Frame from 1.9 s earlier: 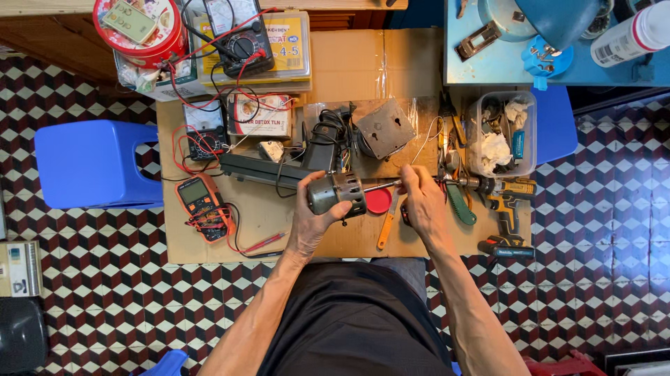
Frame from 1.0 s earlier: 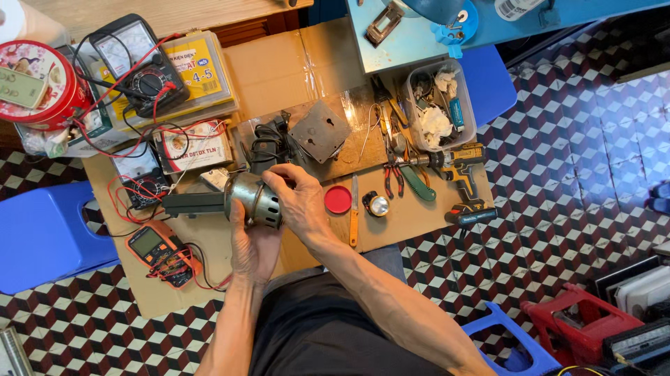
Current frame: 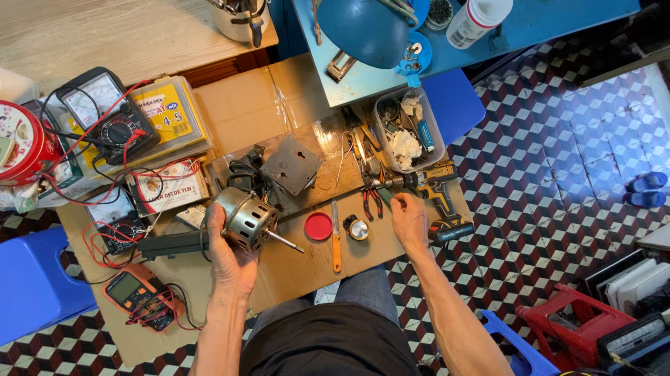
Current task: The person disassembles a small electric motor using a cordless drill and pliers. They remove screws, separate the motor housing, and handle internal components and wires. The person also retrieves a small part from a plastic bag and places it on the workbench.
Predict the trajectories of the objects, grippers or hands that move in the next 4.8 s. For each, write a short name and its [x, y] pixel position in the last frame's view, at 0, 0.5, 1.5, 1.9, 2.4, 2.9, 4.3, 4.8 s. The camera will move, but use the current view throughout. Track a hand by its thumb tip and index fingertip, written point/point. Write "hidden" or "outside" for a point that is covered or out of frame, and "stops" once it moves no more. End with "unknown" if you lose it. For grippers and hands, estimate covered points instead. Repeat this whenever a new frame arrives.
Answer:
small metal electric motor with shaft: [245, 218] [248, 212] [251, 203] [258, 199] [251, 195] [253, 195] [229, 227] [237, 213]
red and black needle-nose pliers: [370, 192] [370, 192] [373, 204] [334, 209] [292, 198] [311, 198] [283, 241] [270, 256]
left hand: [214, 212]/[227, 199] [225, 201]/[238, 197] [217, 193]/[239, 180] [238, 188]/[248, 182] [228, 180]/[244, 175] [232, 179]/[250, 178] [184, 221]/[231, 201] [196, 218]/[227, 197]
right hand: [392, 200]/[395, 199] [355, 202]/[371, 192] [376, 211]/[375, 215] [337, 220]/[337, 210] [307, 208]/[310, 197] [315, 207]/[320, 200] [292, 247]/[290, 230] [276, 246]/[279, 241]

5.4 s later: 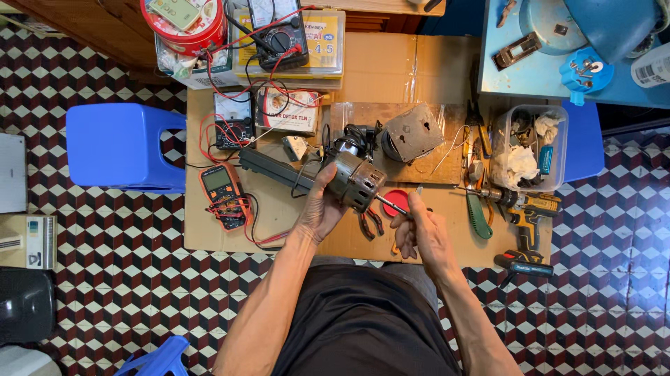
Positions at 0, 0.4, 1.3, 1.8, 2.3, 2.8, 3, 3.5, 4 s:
small metal electric motor with shaft: [354, 182] [356, 185] [348, 186] [358, 191] [356, 191] [354, 211] [355, 212] [356, 210] [359, 206]
left hand: [329, 168]/[346, 163] [332, 171]/[346, 162] [316, 165]/[350, 168] [346, 181]/[346, 161] [329, 172]/[348, 168] [348, 181]/[346, 181] [347, 181]/[346, 182] [349, 181]/[348, 178] [343, 181]/[347, 175]
right hand: [413, 200]/[395, 221] [412, 202]/[398, 224] [381, 210]/[386, 207] [412, 204]/[401, 222] [404, 217]/[392, 218] [398, 219]/[388, 233] [402, 217]/[395, 237] [398, 221]/[393, 227] [406, 219]/[399, 216]

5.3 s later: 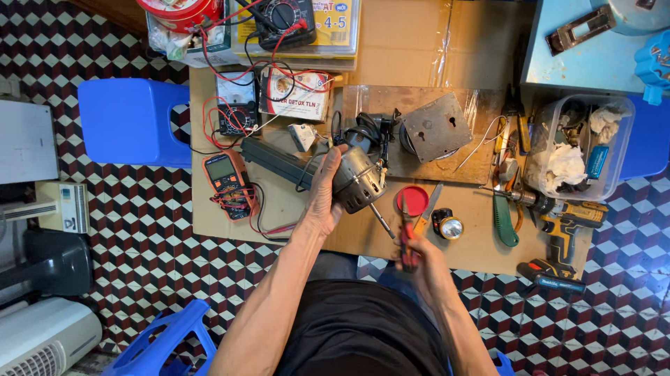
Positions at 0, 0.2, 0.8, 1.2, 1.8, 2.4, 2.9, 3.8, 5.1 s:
small metal electric motor with shaft: [354, 180] [360, 180] [362, 176] [364, 176] [359, 173] [363, 175] [364, 179] stops
red and black needle-nose pliers: [406, 232] [451, 221] [405, 202] [424, 192] [441, 162] [429, 128] stops
left hand: [332, 152]/[348, 149] [338, 153]/[352, 146] [348, 148]/[357, 142] [345, 147]/[357, 143] [338, 142]/[356, 142] [333, 143]/[366, 147] [338, 149]/[369, 153] [342, 147]/[371, 151] [340, 153]/[361, 155]
right hand: [412, 239]/[400, 232] [444, 240]/[436, 235] [393, 218]/[388, 221] [400, 211]/[393, 217] [432, 182]/[440, 165] [404, 223]/[409, 219] [417, 211]/[409, 241] [410, 222]/[419, 220] [419, 215]/[412, 231]

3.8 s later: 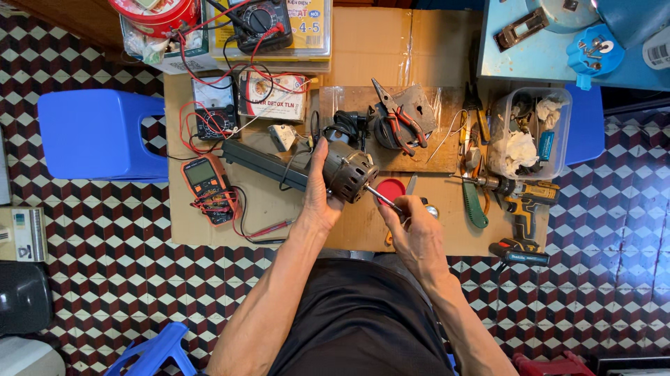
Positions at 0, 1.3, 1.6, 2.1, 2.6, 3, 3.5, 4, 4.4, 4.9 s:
small metal electric motor with shaft: [348, 172] [348, 174] [351, 175] [366, 188] [368, 204] [369, 206] [371, 205] [366, 210] [338, 205] [339, 208]
left hand: [321, 142]/[347, 146] [319, 149]/[338, 152] [323, 153]/[341, 157] [356, 173]/[360, 174] [359, 189]/[360, 189] [356, 187]/[364, 190] [359, 188]/[362, 192] [367, 204]/[359, 196] [328, 191]/[327, 193] [329, 192]/[330, 195]
right hand: [388, 208]/[396, 207] [396, 201]/[391, 217] [408, 188]/[402, 215] [426, 170]/[414, 188] [420, 179]/[411, 189] [416, 177]/[408, 186] [422, 176]/[416, 190] [426, 190]/[414, 204] [453, 237]/[454, 234] [478, 218]/[490, 211]

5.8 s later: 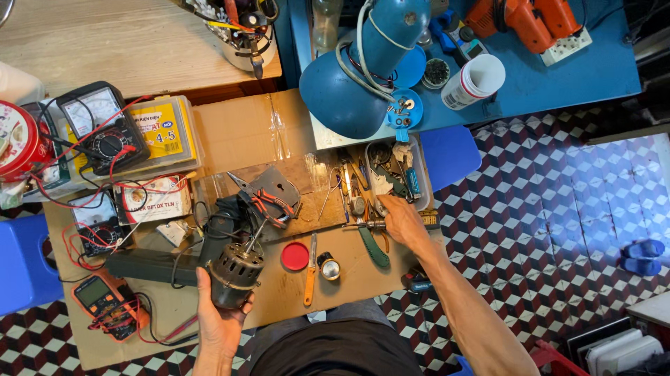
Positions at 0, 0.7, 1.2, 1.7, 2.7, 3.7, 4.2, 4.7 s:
small metal electric motor with shaft: [234, 277] [224, 280] [210, 288] [191, 303] [138, 318] [77, 297] [46, 313] [114, 329]
dark grey plastic fan base with wrapped cord: [180, 263] [180, 263] [180, 263] [180, 263] [180, 263] [175, 246] [114, 253] [112, 274]
left hand: [197, 270]/[236, 267] [186, 276]/[226, 269] [205, 273]/[230, 268] [213, 265]/[240, 260] [179, 276]/[215, 281] [159, 258]/[200, 252] [126, 284]/[146, 277] [192, 313]/[189, 290]
right hand: [389, 210]/[379, 192] [396, 199]/[403, 184] [334, 214]/[333, 210] [292, 245]/[306, 269] [256, 248]/[263, 263] [244, 211]/[235, 214] [187, 252]/[176, 255] [257, 264]/[247, 269]

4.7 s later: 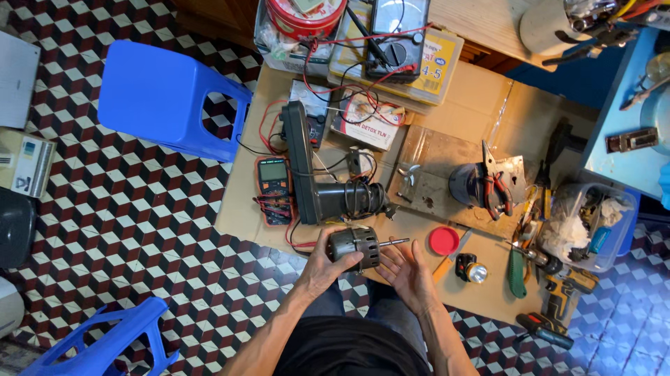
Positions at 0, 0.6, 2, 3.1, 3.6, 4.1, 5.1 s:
red and black needle-nose pliers: [494, 182] [494, 182] [518, 229] [527, 233] stops
small metal bolt: [404, 197] [404, 197] hidden [439, 250] [446, 248] [483, 263] [521, 242]
small metal bolt: hidden hidden hidden [399, 203] [441, 237] [493, 278] [549, 261]
left hand: [360, 257]/[347, 230] [353, 255]/[339, 223] [428, 203]/[424, 190] [447, 255]/[443, 246] [397, 200]/[400, 192] [452, 255]/[450, 249] [532, 262]/[533, 238]
right hand: [414, 242]/[390, 237] [378, 221]/[369, 221] [500, 247]/[504, 242] [452, 247]/[444, 243] [461, 248]/[446, 237] [521, 273]/[489, 259] [567, 253]/[544, 245]

